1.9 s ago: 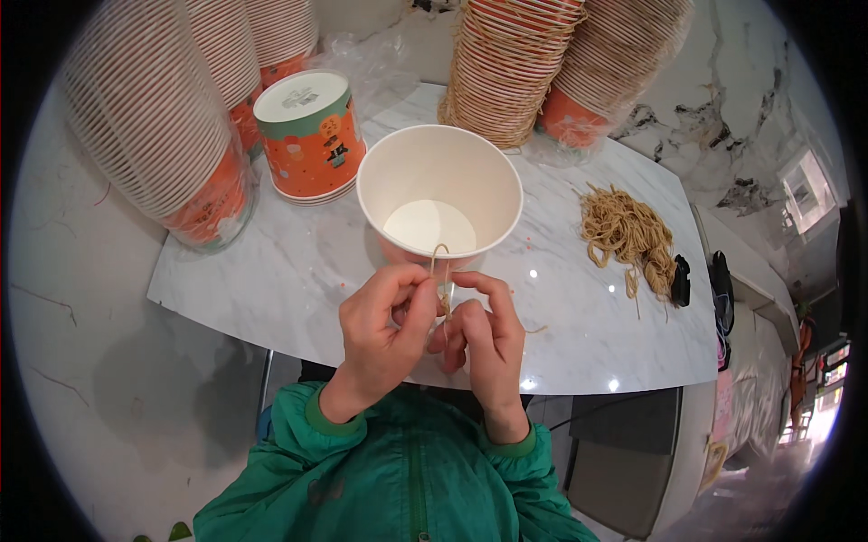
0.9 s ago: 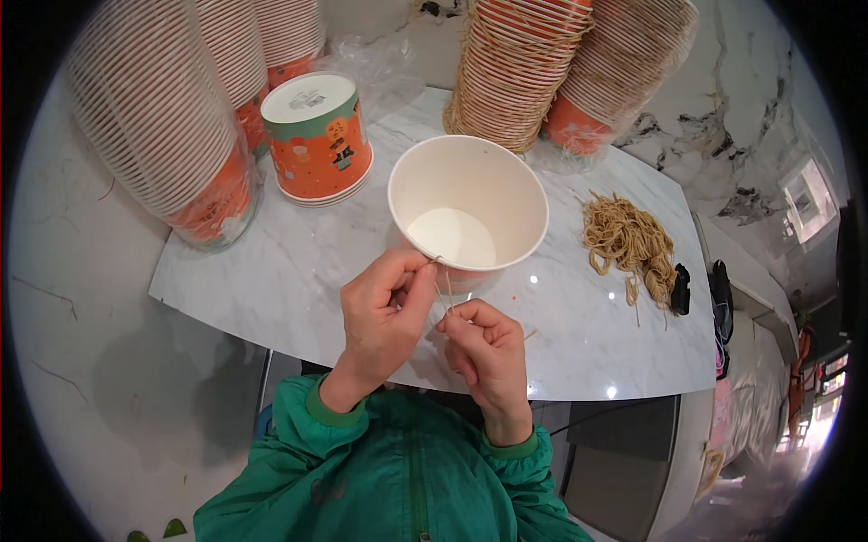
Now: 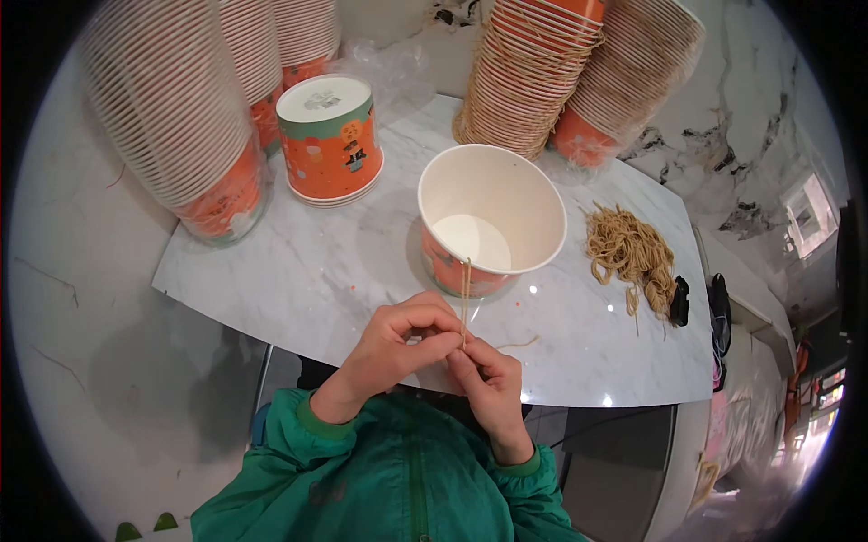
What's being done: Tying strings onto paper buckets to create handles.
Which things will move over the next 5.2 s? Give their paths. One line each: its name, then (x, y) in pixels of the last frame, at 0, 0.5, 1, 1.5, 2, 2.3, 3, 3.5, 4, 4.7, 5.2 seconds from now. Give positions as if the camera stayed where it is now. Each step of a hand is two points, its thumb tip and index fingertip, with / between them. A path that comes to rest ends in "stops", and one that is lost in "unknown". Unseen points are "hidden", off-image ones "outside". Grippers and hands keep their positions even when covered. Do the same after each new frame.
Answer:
orange paper bucket: (487, 221) (486, 229) (505, 230) (502, 221) (482, 258) (448, 219) (453, 213) (453, 213) (453, 213) (446, 203) (442, 199)
piece of tan twine: (464, 332) (425, 358) (415, 365) (491, 335) (539, 266) (521, 273) (533, 268) (525, 267) (504, 277) (494, 267) (491, 255)
left hand: (452, 340)/(460, 339) (451, 305)/(454, 310) (435, 257)/(443, 267) (482, 314)/(506, 289) (422, 223)/(433, 217) (431, 161)/(448, 151) (452, 358)/(464, 341) (420, 341)/(424, 338) (428, 338)/(439, 330) (425, 266)/(446, 251) (441, 269)/(466, 244)
right hand: (451, 353)/(440, 352) (431, 395)/(417, 375) (416, 407)/(398, 391) (486, 365)/(482, 344) (561, 297)/(558, 282) (518, 317)/(514, 306) (546, 317)/(529, 335) (519, 315)/(497, 326) (446, 347)/(449, 308) (470, 306)/(475, 306) (476, 282)/(484, 283)

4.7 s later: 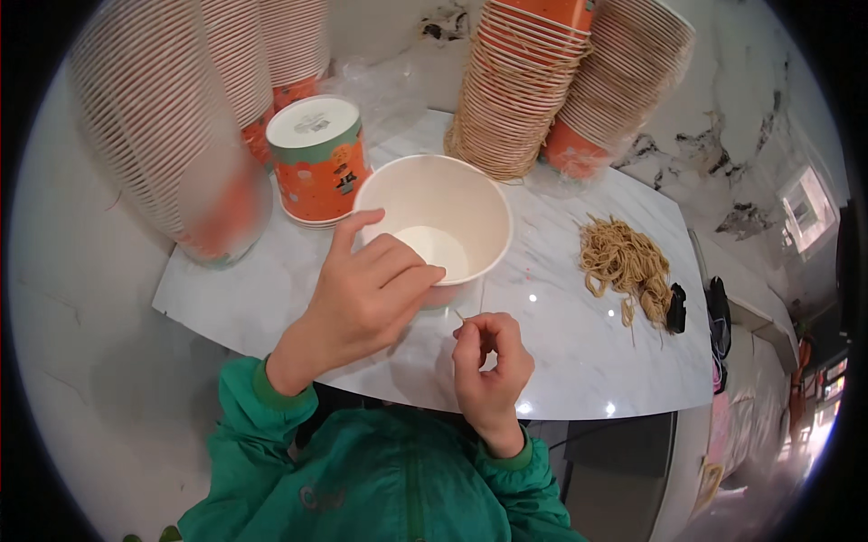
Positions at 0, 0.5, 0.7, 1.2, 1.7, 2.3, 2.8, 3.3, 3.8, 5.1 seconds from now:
piece of tan twine: (484, 287) (481, 276) (478, 276) (482, 274) (481, 272) (486, 283) (500, 277) (489, 279) (481, 277) (462, 278)
left hand: (415, 289)/(435, 275) (432, 292)/(454, 268) (434, 291)/(454, 264) (429, 284)/(454, 255) (450, 277)/(462, 267) (440, 259)/(440, 256) (463, 319)/(481, 301) (436, 296)/(451, 290) (434, 284)/(445, 273) (424, 261)/(421, 254)
right hand: (462, 326)/(467, 326) (467, 302)/(475, 304) (464, 300)/(471, 299) (465, 294)/(471, 296) (460, 293)/(469, 297) (480, 308)/(485, 303) (489, 319)/(498, 308) (470, 321)/(479, 309) (463, 299)/(470, 296) (475, 304)/(480, 297)

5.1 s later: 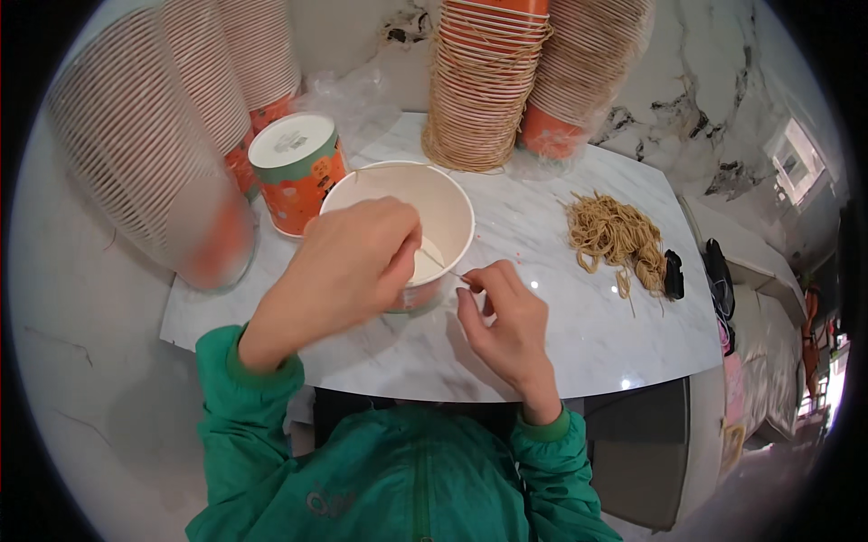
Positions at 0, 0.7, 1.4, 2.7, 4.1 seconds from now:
orange paper bucket: (403, 228) (415, 236) (418, 240) (424, 234) (457, 249)
piece of tan twine: (450, 270) (462, 256) (475, 252) (479, 257) (470, 253)
left hand: (411, 258)/(407, 252) (418, 332)/(422, 324) (427, 333)/(426, 325) (434, 303)/(436, 299) (424, 321)/(423, 315)
right hand: (467, 294)/(471, 286) (468, 324)/(463, 315) (435, 331)/(445, 320) (472, 316)/(467, 302) (444, 312)/(439, 301)

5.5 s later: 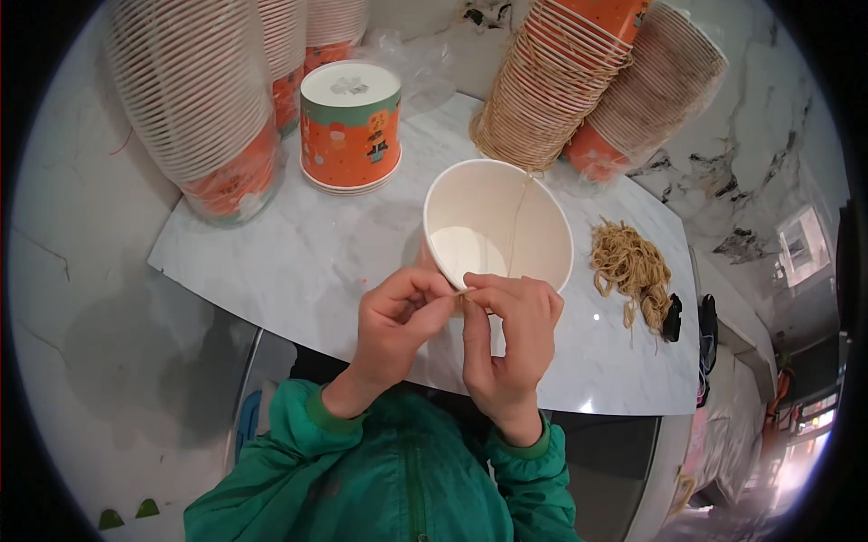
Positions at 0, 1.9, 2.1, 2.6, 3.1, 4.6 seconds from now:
orange paper bucket: (495, 234) (461, 210) (463, 212) stops
piece of tan twine: (513, 244) (461, 220) (457, 237) (452, 239) (471, 247) (476, 249)
left hand: (444, 304)/(447, 296) (411, 277)/(409, 275) (413, 289)/(407, 286) (420, 287)/(428, 289) (437, 301)/(433, 293) (434, 301)/(457, 290)
right hand: (471, 305)/(476, 293) (439, 285)/(437, 274) (446, 291)/(447, 275) (451, 307)/(454, 287) (465, 313)/(474, 301) (473, 311)/(477, 297)

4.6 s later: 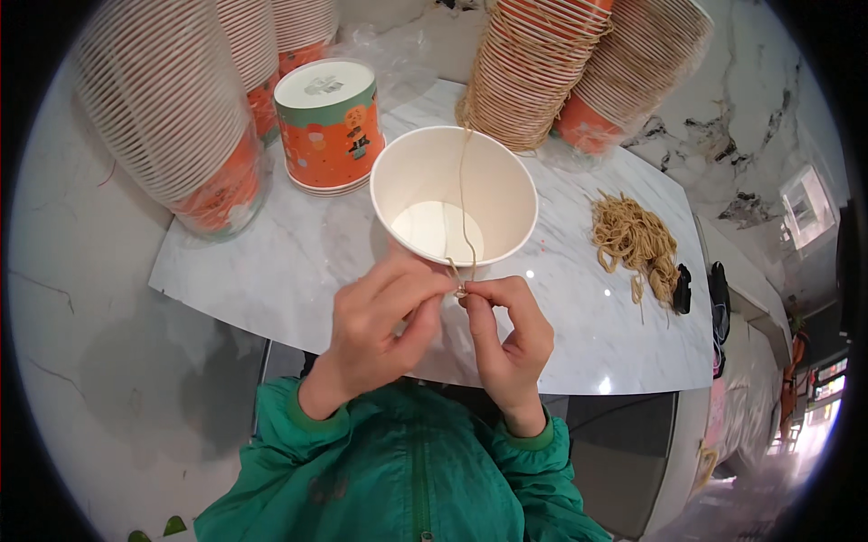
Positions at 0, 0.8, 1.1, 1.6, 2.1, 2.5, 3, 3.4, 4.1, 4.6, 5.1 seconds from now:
orange paper bucket: (453, 205) (458, 200) (468, 202) (470, 202) (473, 203) (475, 201) (471, 204) (470, 203) (463, 202) (485, 214) (474, 205)
piece of tan twine: (467, 237) (484, 230) (485, 231) (487, 232) (489, 234) (495, 237) (486, 238) (485, 232) (496, 233) (504, 250) (549, 242)
left hand: (428, 295)/(450, 281) (439, 269)/(459, 259) (440, 266)/(456, 254) (442, 261)/(458, 248) (447, 255)/(461, 244) (448, 253)/(458, 243) (436, 252)/(447, 244) (440, 258)/(451, 248) (417, 236)/(427, 228) (457, 303)/(479, 292) (425, 282)/(454, 264)
right hand: (470, 300)/(472, 286) (460, 292)/(460, 279) (456, 296)/(459, 277) (445, 282)/(459, 272) (460, 293)/(464, 283) (471, 301)/(473, 292) (471, 308)/(484, 294) (463, 277)/(470, 256) (483, 291)/(494, 279) (488, 322)/(497, 308) (552, 283)/(559, 274)

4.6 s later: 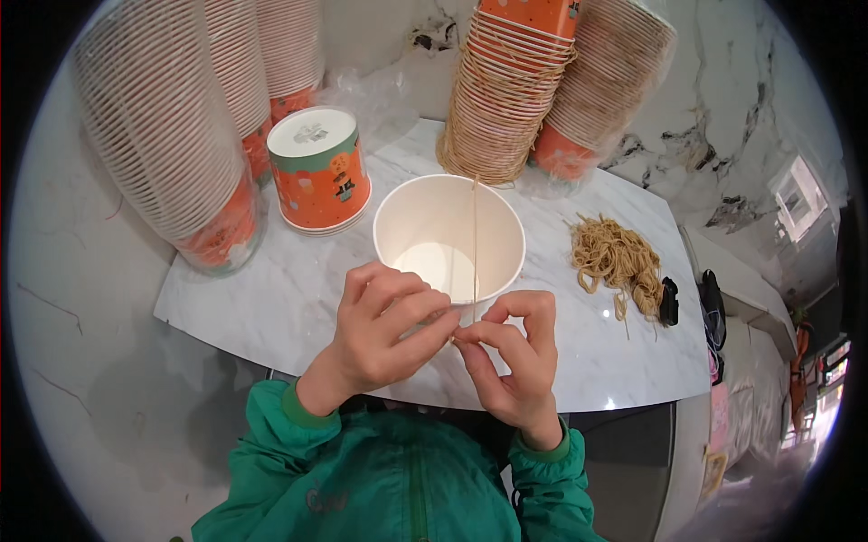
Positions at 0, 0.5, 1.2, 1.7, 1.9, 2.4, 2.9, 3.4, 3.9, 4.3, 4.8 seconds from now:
orange paper bucket: (449, 247) (441, 239) (455, 218) outside outside outside outside outside stops
piece of tan twine: (475, 278) (519, 268) (518, 235) (565, 10) outside (532, 1) (526, 34) hidden hidden hidden hidden
orange paper bucket: (319, 168) (319, 168) (319, 168) (319, 168) (319, 168) (319, 168) (319, 168) (315, 166) (366, 169) (410, 196) (525, 188)
short stack of orange paper buckets: (324, 230) (324, 230) (324, 230) (324, 230) (324, 230) (324, 230) (324, 230) (321, 228) (329, 223) (359, 249) (401, 210)
left hand: (436, 329)/(453, 317) (405, 311)/(429, 293) (349, 322)/(364, 301) (312, 331)/(314, 320) (305, 331)/(310, 322) (306, 330)/(310, 322) (316, 332)/(316, 321) (321, 331)/(318, 319) (312, 267)/(317, 252) (347, 253)/(353, 262) (334, 234)/(338, 242)
right hand: (465, 345)/(470, 331) (527, 306)/(531, 297) (491, 298)/(486, 262) (566, 22)/(558, 38) outside outside (560, 32)/(549, 42) (327, 167)/(322, 152) (420, 157)/(423, 151) (484, 203)/(490, 194) (610, 218)/(610, 211)

